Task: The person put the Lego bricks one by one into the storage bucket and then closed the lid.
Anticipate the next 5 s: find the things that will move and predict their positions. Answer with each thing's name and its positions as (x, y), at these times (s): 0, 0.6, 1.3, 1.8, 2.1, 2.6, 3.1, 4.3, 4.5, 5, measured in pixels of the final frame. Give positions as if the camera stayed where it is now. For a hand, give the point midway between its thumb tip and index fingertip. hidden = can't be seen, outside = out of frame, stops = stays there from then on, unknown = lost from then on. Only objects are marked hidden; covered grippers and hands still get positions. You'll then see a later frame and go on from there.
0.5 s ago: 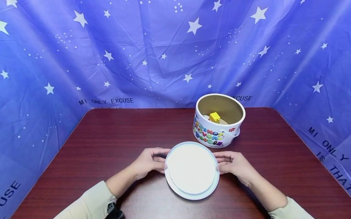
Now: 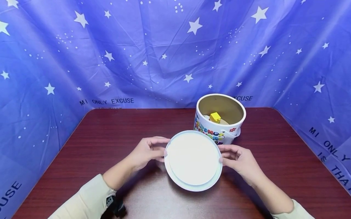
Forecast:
round white bucket lid: (193, 161) (201, 147) (209, 127) (217, 115) (222, 109) (221, 105) (221, 105) (221, 108) stops
left hand: (171, 148) (173, 136) (182, 125) (188, 113) (193, 110) (196, 106) (199, 105) (202, 108) (203, 108) (206, 108)
right hand: (221, 155) (235, 146) (245, 136) (251, 121) (254, 115) (252, 113) (250, 112) (248, 113) (249, 113) (244, 113)

